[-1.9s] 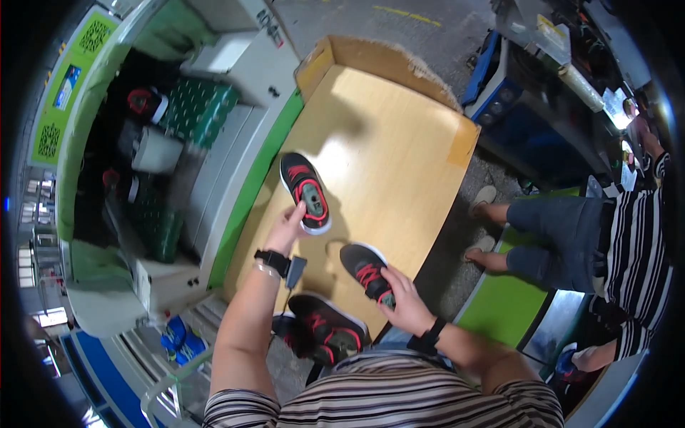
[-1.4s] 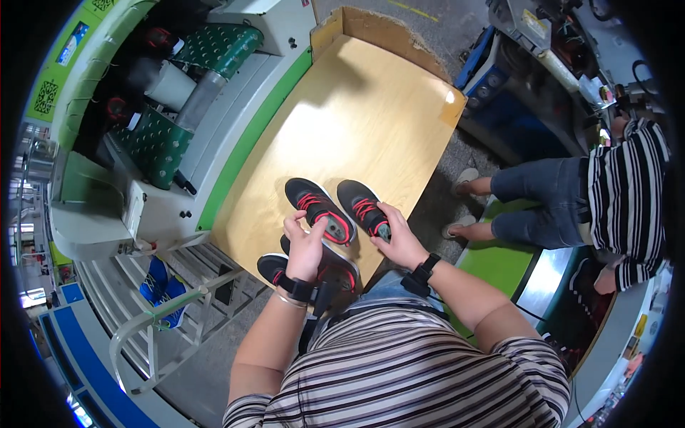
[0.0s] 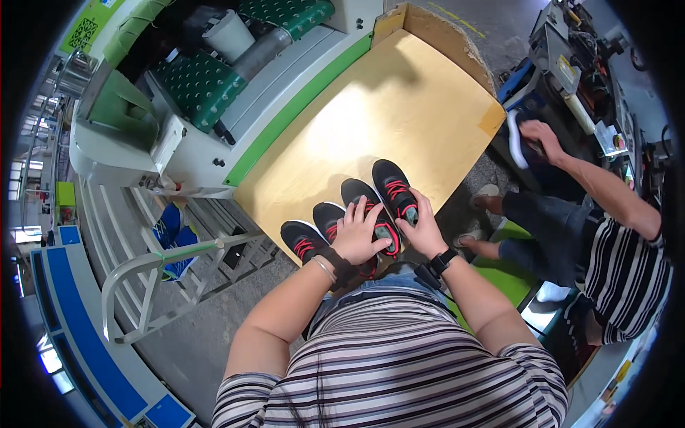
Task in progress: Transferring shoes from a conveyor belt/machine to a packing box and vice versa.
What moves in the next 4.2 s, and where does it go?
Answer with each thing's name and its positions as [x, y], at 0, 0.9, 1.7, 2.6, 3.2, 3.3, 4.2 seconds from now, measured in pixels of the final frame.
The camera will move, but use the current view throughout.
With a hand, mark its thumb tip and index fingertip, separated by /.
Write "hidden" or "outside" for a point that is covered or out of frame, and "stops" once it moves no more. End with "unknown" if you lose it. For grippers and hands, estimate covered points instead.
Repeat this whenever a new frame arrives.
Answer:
black sneaker with red laces: [395, 190] [396, 202] [396, 202] [389, 175] [259, 12] stops
black sneaker with red laces: hidden [365, 146] [365, 146] [309, 124] [184, 83] stops
black sneaker with red laces: hidden hidden hidden hidden [366, 88] [366, 88] [399, 166]
left hand: [387, 243]/[377, 205] [319, 208]/[317, 214] [321, 169]/[316, 184] [286, 136]/[288, 120] [217, 90]/[172, 90] [265, 108]/[228, 82] [407, 176]/[395, 155]
right hand: [399, 221]/[412, 190] [401, 228]/[413, 194] [401, 229]/[414, 194] [399, 181]/[414, 156] [277, 76]/[283, 36] [319, 173]/[307, 144] [426, 184]/[438, 162]

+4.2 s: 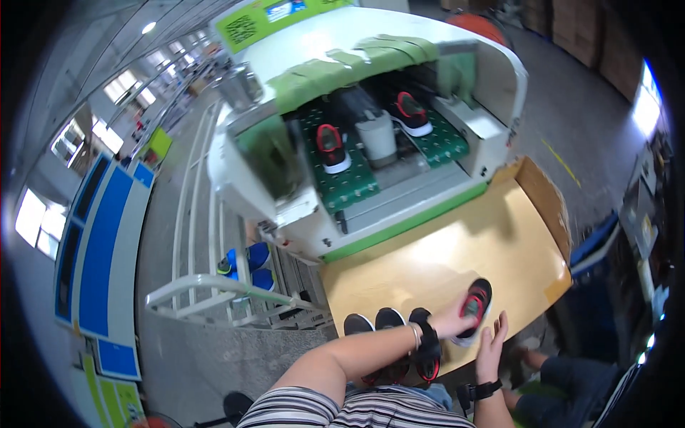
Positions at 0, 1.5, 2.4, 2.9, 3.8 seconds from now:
black sneaker with red laces: [472, 309] [452, 342] [452, 342] [452, 342] hidden
left hand: [474, 319]/[473, 297] outside [219, 360]/[222, 361] [190, 366]/[193, 369] [179, 310]/[182, 312]
right hand: [485, 330]/[503, 314] [302, 364]/[306, 355] [325, 344]/[321, 344] [229, 320]/[236, 318] [228, 288]/[236, 286]

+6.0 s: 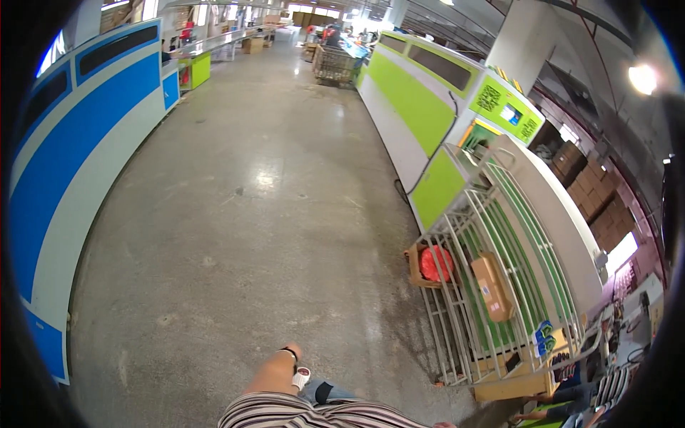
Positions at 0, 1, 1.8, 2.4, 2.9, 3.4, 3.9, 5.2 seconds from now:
black sneaker with red laces: [572, 361] [572, 361] [572, 361] [572, 361] [572, 361] [572, 361] [572, 361] [589, 332]
black sneaker with red laces: hidden hidden hidden [576, 335] [576, 335] [576, 335] [567, 336] [591, 296]
left hand: [297, 357]/[294, 356] [288, 360]/[284, 359] [411, 382]/[406, 377] [461, 383]/[456, 379] [481, 391]/[476, 388] [555, 362]/[554, 360] [560, 335]/[566, 322] [570, 296]/[564, 298]
right hand: outside outside outside outside outside outside [532, 426]/outside [588, 339]/[589, 331]

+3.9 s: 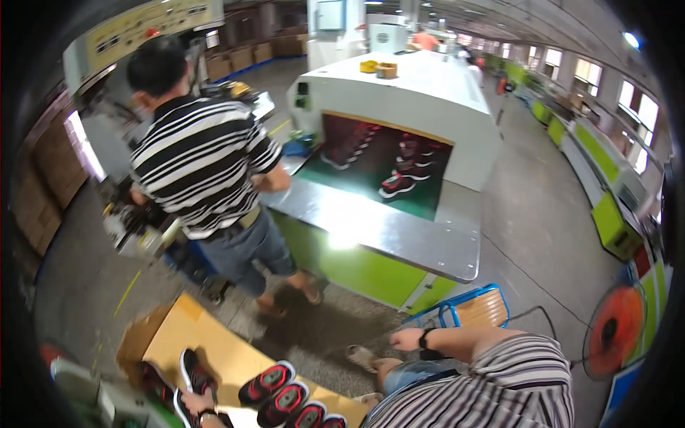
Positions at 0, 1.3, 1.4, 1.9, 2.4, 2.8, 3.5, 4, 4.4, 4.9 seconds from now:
black sneaker with red laces: [283, 404] [283, 404] [283, 404] [283, 404] [283, 404] [283, 404] [266, 408] outside hidden hidden
black sneaker with red laces: [267, 383] [190, 407] [147, 423] hidden hidden hidden hidden hidden hidden hidden
black sneaker with red laces: hidden [140, 381] [140, 381] [140, 381] [178, 344] [188, 378] hidden hidden hidden hidden
black sneaker with red laces: hidden hidden hidden hidden hidden hidden hidden hidden [203, 425] outside
right hand: [393, 348]/[393, 345] [202, 396]/[177, 383] [158, 414]/[133, 398] [153, 405]/[147, 397] [210, 358]/[193, 331] [206, 371]/[197, 354] [282, 391]/[253, 395] outside/[113, 422] outside outside

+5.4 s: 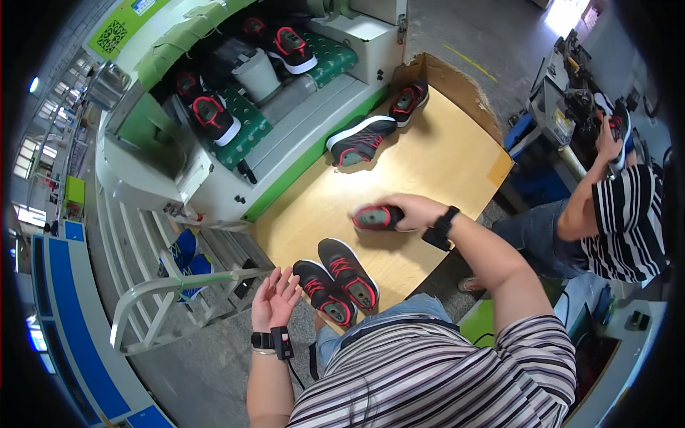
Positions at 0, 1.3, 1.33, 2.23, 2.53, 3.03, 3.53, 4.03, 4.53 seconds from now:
black sneaker with red laces: [360, 141] [270, 156] [258, 153] [225, 136] [214, 116] stops
black sneaker with red laces: [382, 217] [416, 225] [415, 225] [419, 221] [369, 105] [291, 48] stops
black sneaker with red laces: hidden [363, 141] [363, 141] [363, 141] [363, 141] [363, 141] [404, 181] [381, 218] [241, 149]
left hand: [267, 275]/[281, 264] [248, 178]/[273, 168] [233, 168]/[259, 157] [218, 155]/[247, 148] [275, 205]/[295, 195] [288, 276]/[299, 270] [313, 260]/[325, 256] [383, 233]/[365, 208] [255, 150]/[218, 145]
right hand: [396, 226]/[378, 207] [411, 256]/[433, 229] [410, 256]/[432, 229] [429, 231]/[437, 217] [392, 118]/[401, 94] [342, 85]/[353, 69] [408, 150]/[396, 169] [410, 240]/[407, 244] [354, 297]/[343, 261]

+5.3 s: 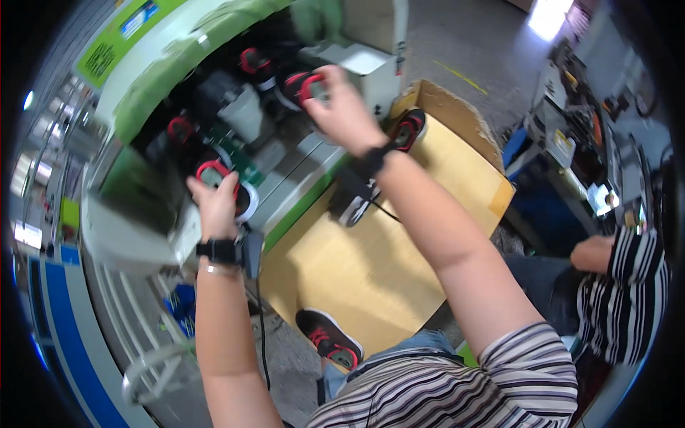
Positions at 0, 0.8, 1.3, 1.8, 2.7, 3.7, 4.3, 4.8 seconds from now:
black sneaker with red laces: [305, 88] [287, 83] stops
black sneaker with red laces: [330, 338] [330, 338] [330, 338] [330, 338] [377, 246] [313, 81] stops
black sneaker with red laces: [407, 129] [421, 148] [398, 138] [362, 271] [373, 277] [373, 277] [381, 280] [369, 288]
black sneaker with red laces: [225, 187] [207, 163] stops
black sneaker with red laces: [356, 203] [359, 196] [398, 233] [274, 340] [250, 224] [228, 168] stops
black sneaker with red laces: hidden hidden hidden hidden [413, 202] [399, 195] [424, 253] [401, 274]
left hand: [228, 175]/[202, 171] [348, 205]/[321, 188] [392, 263]/[382, 234] [284, 358]/[265, 346] [258, 236]/[245, 217] [209, 193]/[202, 179] [363, 274]/[342, 252] [315, 294]/[293, 279]
right hand: [312, 100]/[323, 73] [420, 153]/[442, 146] [395, 154]/[411, 125] [382, 289]/[362, 265] [398, 244]/[406, 212] [398, 207]/[411, 159] [449, 250]/[457, 230] [413, 303]/[427, 251]

